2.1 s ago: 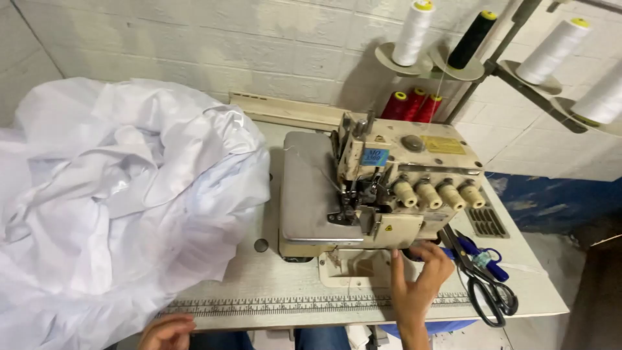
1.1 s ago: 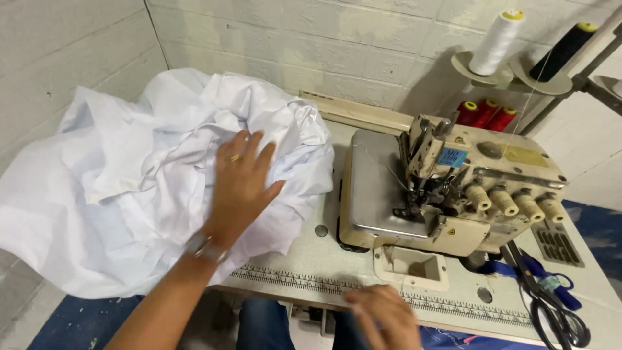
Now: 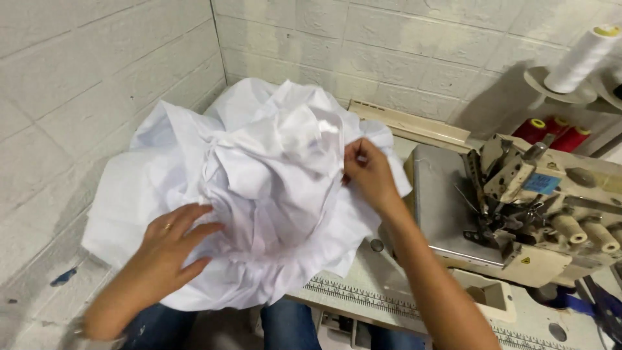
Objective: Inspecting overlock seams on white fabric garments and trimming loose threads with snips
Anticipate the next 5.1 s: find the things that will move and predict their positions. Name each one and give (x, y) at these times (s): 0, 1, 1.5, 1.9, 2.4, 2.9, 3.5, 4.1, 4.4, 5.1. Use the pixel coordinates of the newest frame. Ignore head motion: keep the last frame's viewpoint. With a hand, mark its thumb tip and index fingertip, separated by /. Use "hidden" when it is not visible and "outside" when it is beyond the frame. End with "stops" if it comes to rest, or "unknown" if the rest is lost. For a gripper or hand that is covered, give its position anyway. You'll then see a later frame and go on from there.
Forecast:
white gathered garment: (258, 194) (249, 166) (280, 216) (275, 221) (272, 224) (284, 227) (274, 230) (259, 234) (261, 236) (268, 240)
left hand: (208, 260)/(220, 230) (320, 293)/(305, 306) (266, 233)/(264, 203) (236, 228)/(244, 222) (239, 262)/(241, 250) (272, 241)/(259, 235) (256, 263)/(250, 271) (254, 303)/(252, 281) (268, 311)/(260, 296) (260, 289)/(243, 302)
right hand: (346, 162)/(348, 161) (363, 8)/(349, 0) (367, 261)/(366, 255) (324, 259)/(337, 217) (356, 223)/(358, 223) (400, 234)/(401, 237) (360, 244)/(353, 222) (283, 247)/(282, 251) (278, 292)/(273, 286) (285, 271)/(288, 274)

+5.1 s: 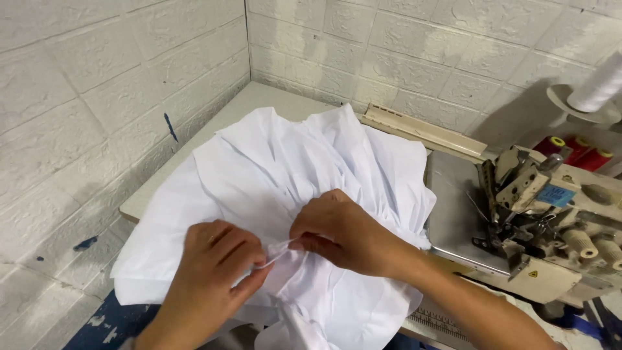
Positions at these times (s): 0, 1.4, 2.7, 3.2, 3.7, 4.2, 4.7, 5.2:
white gathered garment: (277, 224) (280, 179) (451, 214) (396, 186) (365, 176) (374, 174) stops
blue thread snips: outside outside outside outside (467, 268) (464, 255) (462, 251) (463, 250)
left hand: (268, 261)/(252, 270) (306, 30)/(301, 49) (445, 214)/(449, 222) (480, 189)/(473, 188) (457, 220)/(464, 214) (456, 209)/(446, 217) (453, 208)/(447, 217) (465, 209)/(450, 217)
right hand: (294, 245)/(296, 248) (313, 114)/(323, 76) outside outside (465, 268)/(482, 246) (465, 254)/(478, 237) (466, 250)/(472, 236) (468, 249)/(472, 235)

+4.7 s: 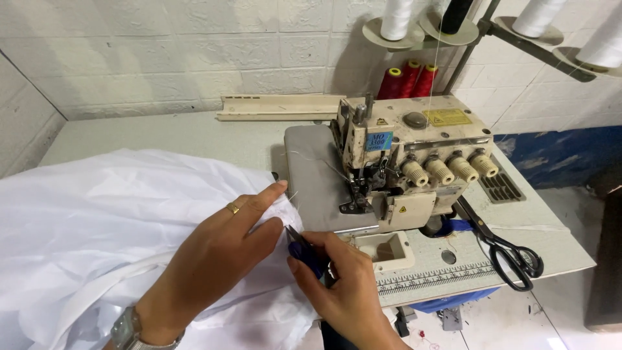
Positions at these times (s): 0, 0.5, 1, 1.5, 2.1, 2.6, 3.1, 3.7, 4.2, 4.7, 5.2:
white gathered garment: (136, 243) (131, 247) (134, 247) (130, 251) (129, 254) (125, 258) (127, 259) (130, 262) (128, 263) (116, 270) (94, 269)
blue thread snips: (305, 253) (303, 253) (304, 253) (300, 252) (302, 252) (299, 252) (301, 253) (302, 255) (317, 266) (298, 240) (284, 255)
left hand: (263, 224)/(252, 243) (269, 224)/(256, 242) (276, 227)/(267, 234) (275, 227)/(268, 236) (270, 227)/(268, 226) (269, 224)/(265, 219) (266, 223)/(261, 222) (272, 228)/(269, 231) (255, 213)/(258, 206) (235, 208)/(240, 206) (250, 212)/(253, 210)
right hand: (294, 262)/(299, 240) (293, 262)/(296, 241) (294, 262)/(298, 242) (288, 259)/(292, 240) (289, 258)/(292, 242) (288, 262)/(291, 239) (291, 262)/(292, 242) (288, 263)/(289, 244) (301, 277)/(307, 245) (266, 233)/(293, 245) (272, 260)/(285, 240)

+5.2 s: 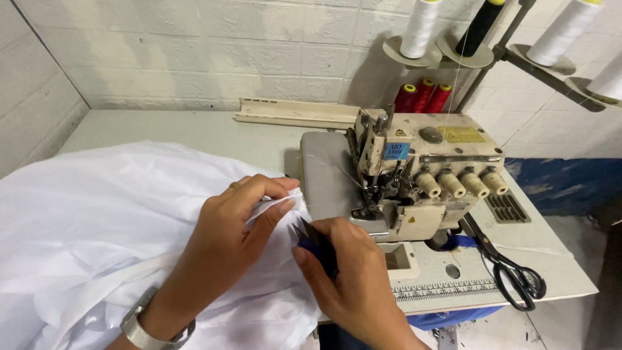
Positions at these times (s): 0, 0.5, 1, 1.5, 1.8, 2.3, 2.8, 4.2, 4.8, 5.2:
white gathered garment: (146, 241) (142, 253) (144, 257) (151, 253) (148, 254) (131, 262) (108, 265) (79, 285) (97, 278) (118, 267)
blue thread snips: (315, 246) (312, 249) (310, 252) (311, 250) (354, 245) (310, 249) (309, 327) (286, 317) (292, 305) (289, 273)
left hand: (287, 203)/(287, 202) (292, 217)/(289, 219) (289, 217)/(288, 216) (290, 214)/(288, 215) (289, 214)/(285, 215) (271, 206)/(265, 212) (262, 210)/(256, 226) (252, 230)/(249, 243) (260, 229)/(262, 236) (260, 203)/(259, 213)
right hand: (300, 251)/(311, 234) (294, 250)/(311, 243) (292, 255)/(311, 246) (295, 250)/(312, 248) (307, 251)/(325, 232) (277, 236)/(298, 249) (320, 283)/(275, 318) (277, 250)/(257, 293) (284, 236)/(262, 273) (284, 215)/(269, 242)

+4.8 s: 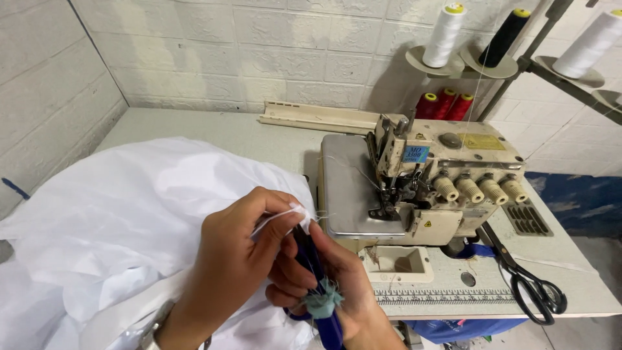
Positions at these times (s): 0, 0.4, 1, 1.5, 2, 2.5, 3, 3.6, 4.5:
white gathered garment: (155, 243) (165, 240) (159, 235) (167, 236) (168, 237) (163, 242) (166, 237) (168, 242) (174, 238)
blue thread snips: (317, 284) (313, 259) (311, 256) (315, 256) (311, 259) (328, 225) (321, 240) (321, 239) (328, 238)
left hand: (293, 212)/(293, 220) (288, 193)/(287, 203) (288, 193)/(286, 203) (290, 196)/(290, 203) (286, 193)/(284, 206) (288, 182)/(283, 198) (304, 198)/(290, 209) (306, 210)/(292, 218) (311, 206)/(299, 217)
right hand: (311, 223)/(291, 253) (310, 206)/(296, 229) (309, 207)/(290, 229) (310, 207)/(294, 229) (321, 229)/(296, 247) (302, 217)/(315, 221) (304, 244)/(316, 223) (301, 241)/(315, 233) (307, 241)/(324, 236)

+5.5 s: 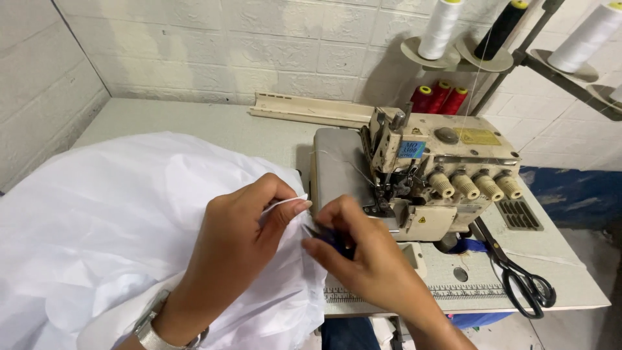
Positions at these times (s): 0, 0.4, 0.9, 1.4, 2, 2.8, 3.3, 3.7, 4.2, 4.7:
blue thread snips: (330, 239) (333, 231) (322, 240) (323, 241) (326, 243) (327, 248) stops
left hand: (304, 203)/(291, 215) (285, 189)/(276, 202) (296, 198)/(284, 208) (297, 207)/(287, 213) (301, 211)/(292, 218) (306, 211)/(297, 220) (305, 218)/(300, 225) (304, 215)/(293, 225) (305, 217)/(298, 225) (314, 222)/(305, 233)
right hand: (307, 244)/(322, 230) (296, 226)/(321, 238) (297, 237)/(309, 235) (297, 239)/(311, 238) (301, 241)/(317, 242) (303, 250)/(318, 250) (304, 242)/(320, 247) (304, 251)/(320, 255) (302, 250)/(320, 251) (306, 251)/(330, 250)

